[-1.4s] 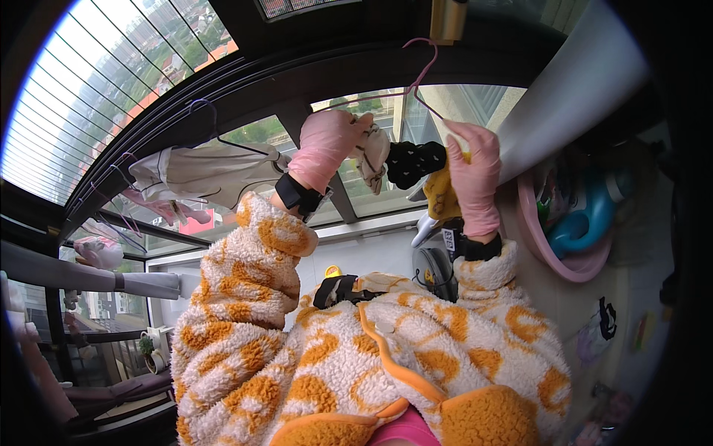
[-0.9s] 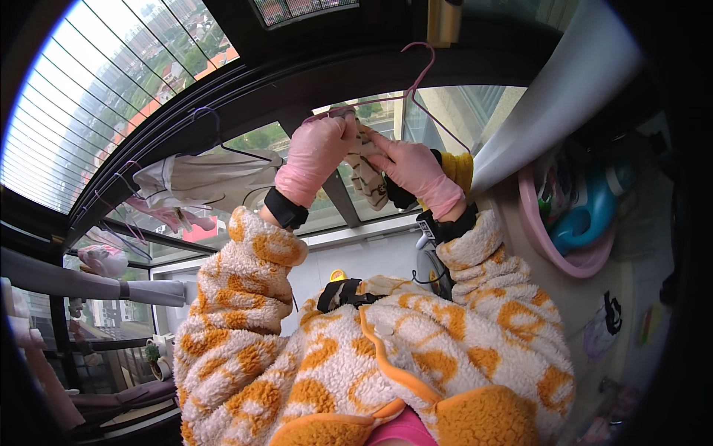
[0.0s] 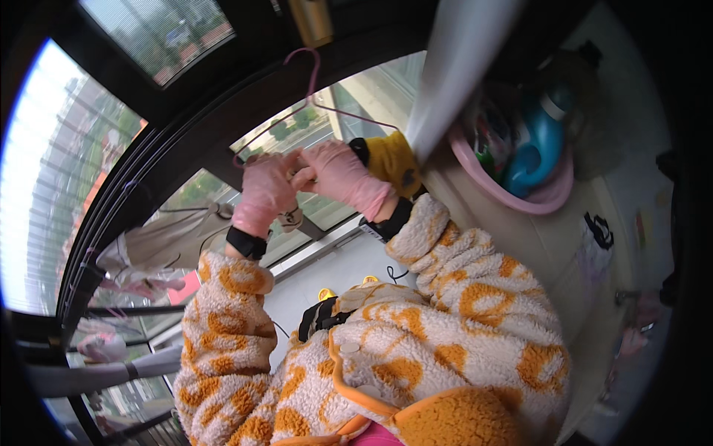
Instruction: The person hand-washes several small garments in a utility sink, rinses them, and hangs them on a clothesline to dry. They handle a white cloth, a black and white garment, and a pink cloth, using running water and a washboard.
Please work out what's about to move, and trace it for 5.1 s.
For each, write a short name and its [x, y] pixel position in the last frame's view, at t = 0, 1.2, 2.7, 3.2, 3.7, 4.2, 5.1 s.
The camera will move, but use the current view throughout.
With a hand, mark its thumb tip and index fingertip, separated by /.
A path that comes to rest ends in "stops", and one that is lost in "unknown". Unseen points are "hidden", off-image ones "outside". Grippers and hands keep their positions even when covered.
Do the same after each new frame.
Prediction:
white underwear with navy trim: [596, 240] [596, 240] [622, 323] [611, 353] [610, 305] [589, 315] [588, 326]
beige patterned sock: [290, 210] [285, 176] stops
left hand: [314, 175]/[299, 161] [517, 299]/[502, 239] [621, 375]/[639, 322] [619, 361]/[615, 358] [643, 334]/[636, 335] [616, 321]/[618, 318] [622, 322]/[619, 328]
right hand: [299, 179]/[300, 154] [593, 316]/[604, 300] [652, 342]/[651, 329] unknown

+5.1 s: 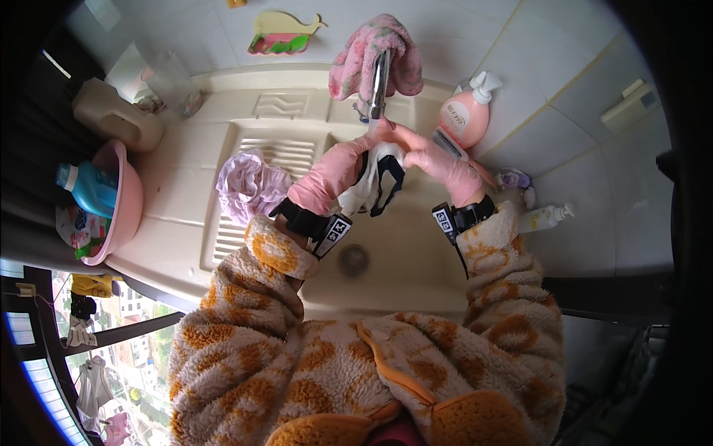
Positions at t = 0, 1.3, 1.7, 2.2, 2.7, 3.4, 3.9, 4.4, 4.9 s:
white underwear with navy trim: [374, 178] [371, 143] [367, 147] [370, 158] [369, 153] [370, 163] [381, 146] [357, 152] [342, 174]
left hand: [373, 135]/[389, 142] [373, 161]/[371, 149] [334, 129]/[353, 127] [350, 134]/[370, 137] [351, 145]/[361, 147] [327, 147]/[336, 147] [363, 148]/[380, 151] [353, 146]/[367, 147] [326, 145]/[341, 148]
right hand: [403, 159]/[377, 125] [392, 118]/[374, 110] [401, 147]/[395, 129] [379, 138]/[371, 148] [385, 122]/[363, 118] [420, 120]/[407, 127] [405, 110]/[390, 107] [359, 156]/[364, 152] [362, 123]/[350, 95]

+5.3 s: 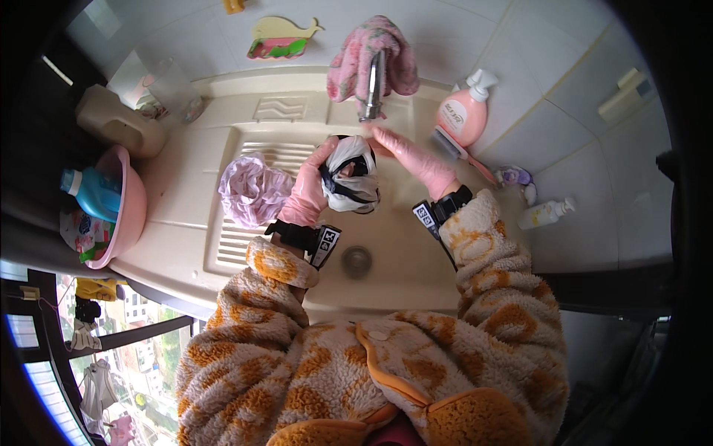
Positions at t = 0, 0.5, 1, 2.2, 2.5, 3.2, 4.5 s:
white underwear with navy trim: [352, 174] [422, 162] [459, 139] [455, 120] [455, 120] [367, 206] [384, 242]
left hand: [330, 140]/[345, 143] [393, 125]/[405, 130] [453, 106]/[462, 110] [441, 86]/[460, 88] [440, 91]/[460, 93] [342, 178]/[359, 176] [372, 193]/[386, 192]
right hand: [375, 135]/[365, 135] [448, 134]/[434, 136] [491, 96]/[485, 82] [492, 113]/[477, 77] [495, 108]/[485, 73] [374, 176]/[372, 151] [360, 188]/[353, 176]

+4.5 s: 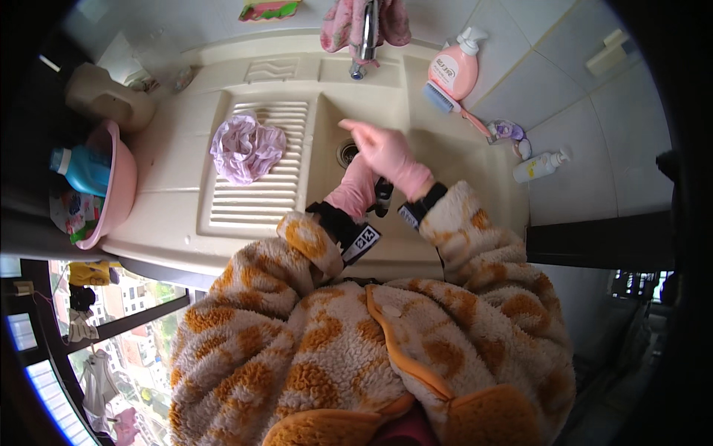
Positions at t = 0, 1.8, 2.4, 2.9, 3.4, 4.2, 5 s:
white underwear with navy trim: [382, 192] [360, 142] [364, 143] [358, 137] [372, 192] [368, 178] [362, 137]
left hand: [367, 144]/[381, 143] [359, 138]/[374, 134] [357, 146]/[372, 146] [348, 127]/[367, 117] [341, 141]/[357, 128] [348, 122]/[363, 120] [358, 142]/[373, 143]
right hand: [356, 135]/[348, 124] [349, 131]/[343, 118] [337, 151]/[329, 141] [339, 136]/[332, 124] [344, 138]/[340, 126] [348, 116]/[340, 108] [332, 133]/[328, 128]

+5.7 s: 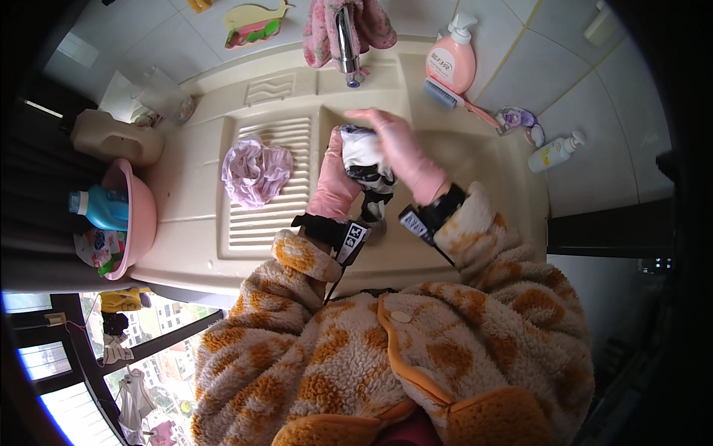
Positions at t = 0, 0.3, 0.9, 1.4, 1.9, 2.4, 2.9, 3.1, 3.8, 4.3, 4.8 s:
white underwear with navy trim: [367, 165] [378, 187] [368, 147] [344, 131] [347, 126] [357, 120] [373, 129] [346, 129] [335, 140] [372, 175] [376, 182]
left hand: [337, 135]/[361, 132] [360, 137]/[372, 140] [346, 124]/[359, 123] [332, 120]/[341, 113] [333, 116]/[344, 112] [337, 103]/[339, 105] [336, 99]/[341, 106] [300, 105]/[316, 108] [314, 121]/[329, 117] [346, 134]/[361, 130] [359, 131]/[375, 127]
right hand: [362, 120]/[346, 122] [347, 128]/[341, 120] [381, 88]/[363, 94] [345, 87]/[343, 80] [352, 80]/[337, 79] [376, 96]/[372, 98] [407, 86]/[396, 95] [370, 93]/[354, 93] [364, 86]/[357, 73] [344, 126]/[335, 116] [349, 138]/[338, 128]

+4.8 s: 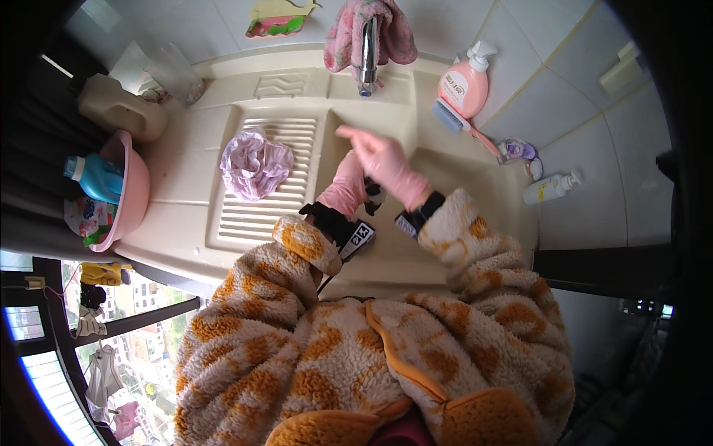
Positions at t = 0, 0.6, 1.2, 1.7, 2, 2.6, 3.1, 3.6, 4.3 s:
white underwear with navy trim: [373, 193] [374, 192] [387, 151] [373, 201] [371, 186] [371, 175] [356, 151] [380, 201] [363, 159]
left hand: [363, 141]/[380, 139] [366, 143]/[378, 148] [337, 127]/[358, 126] [355, 141]/[378, 140] [356, 148]/[376, 151] [342, 129]/[364, 135] [336, 134]/[352, 125] [359, 147]/[371, 144] [361, 152]/[377, 155]
right hand: [353, 146]/[344, 134] [362, 139]/[355, 129] [442, 96]/[417, 82] [354, 139]/[348, 124] [353, 134]/[348, 122] [385, 135]/[378, 146] [341, 154]/[336, 132] [353, 150]/[345, 141] [352, 156]/[342, 148]

